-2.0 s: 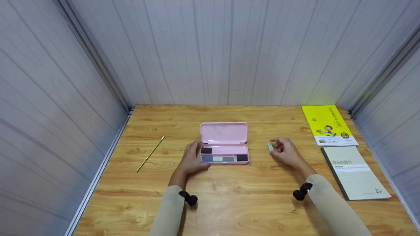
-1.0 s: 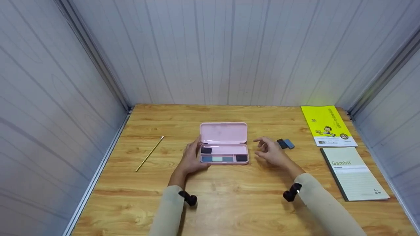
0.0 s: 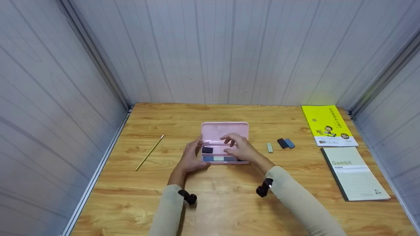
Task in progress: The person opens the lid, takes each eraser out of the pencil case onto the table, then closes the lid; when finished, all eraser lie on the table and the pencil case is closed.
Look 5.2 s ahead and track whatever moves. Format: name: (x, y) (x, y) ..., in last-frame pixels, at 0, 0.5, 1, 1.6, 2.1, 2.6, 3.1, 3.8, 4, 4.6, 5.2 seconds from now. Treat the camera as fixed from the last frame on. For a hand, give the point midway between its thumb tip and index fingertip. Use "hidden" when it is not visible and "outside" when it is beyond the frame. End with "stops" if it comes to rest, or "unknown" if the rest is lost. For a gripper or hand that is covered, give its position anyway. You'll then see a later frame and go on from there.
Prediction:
black eraser: (207, 150) (207, 150) (207, 150) (207, 150) (208, 150) (208, 150) (211, 146) (210, 144) (211, 144) (222, 144) (238, 141)
right hand: (221, 144) (211, 145) (209, 148) (206, 151) (201, 150) (203, 154) (208, 146) (208, 144) (208, 144) (220, 144) (237, 141)

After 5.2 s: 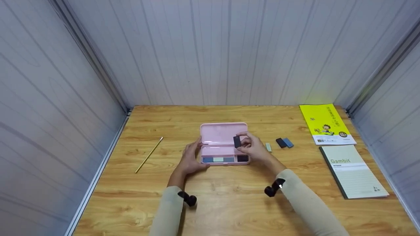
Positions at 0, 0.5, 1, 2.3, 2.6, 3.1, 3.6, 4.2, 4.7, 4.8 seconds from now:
black eraser: (237, 142) (254, 138) (268, 138) (276, 152) stops
right hand: (235, 141) (252, 137) (266, 137) (274, 151) (274, 150) (274, 151) (265, 154) (252, 155) (242, 158) (241, 157)

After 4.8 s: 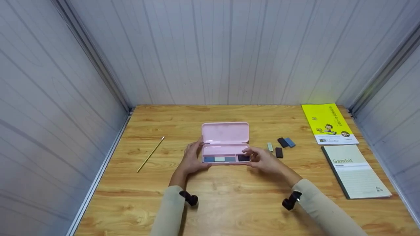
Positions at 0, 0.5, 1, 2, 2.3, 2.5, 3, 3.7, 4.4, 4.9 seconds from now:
black eraser: (244, 158) (244, 158) (244, 158) (243, 159) (244, 159) (245, 158) (246, 158) (245, 154) (258, 154) (276, 152)
right hand: (242, 157) (241, 156) (242, 157) (237, 161) (238, 161) (240, 160) (241, 157) (239, 154) (251, 153) (268, 151)

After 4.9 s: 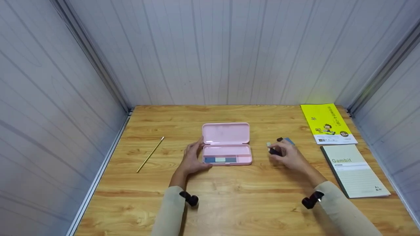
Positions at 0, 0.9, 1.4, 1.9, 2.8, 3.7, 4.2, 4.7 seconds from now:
black eraser: (276, 152) (292, 154) stops
right hand: (268, 150) (284, 151) (284, 151) (281, 151) (258, 154) (237, 155) (231, 157) (229, 159)

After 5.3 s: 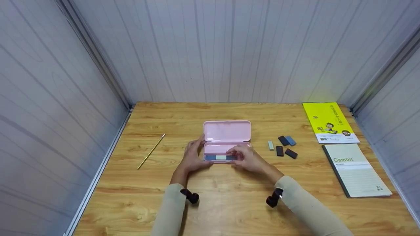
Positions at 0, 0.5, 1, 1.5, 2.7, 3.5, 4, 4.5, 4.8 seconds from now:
gray-blue eraser: (232, 157) (232, 158) (232, 158) (234, 157) (239, 152) (258, 157) (270, 160) (277, 160) (276, 161)
right hand: (227, 157) (225, 159) (226, 159) (228, 156) (232, 151) (253, 155) (265, 158) (271, 158) (271, 158)

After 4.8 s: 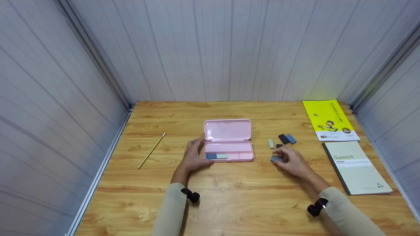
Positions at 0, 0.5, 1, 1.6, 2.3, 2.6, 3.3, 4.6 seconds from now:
right hand: (272, 156) (266, 154) (252, 156) (236, 154) (223, 155) (221, 158) (217, 159) (219, 149)

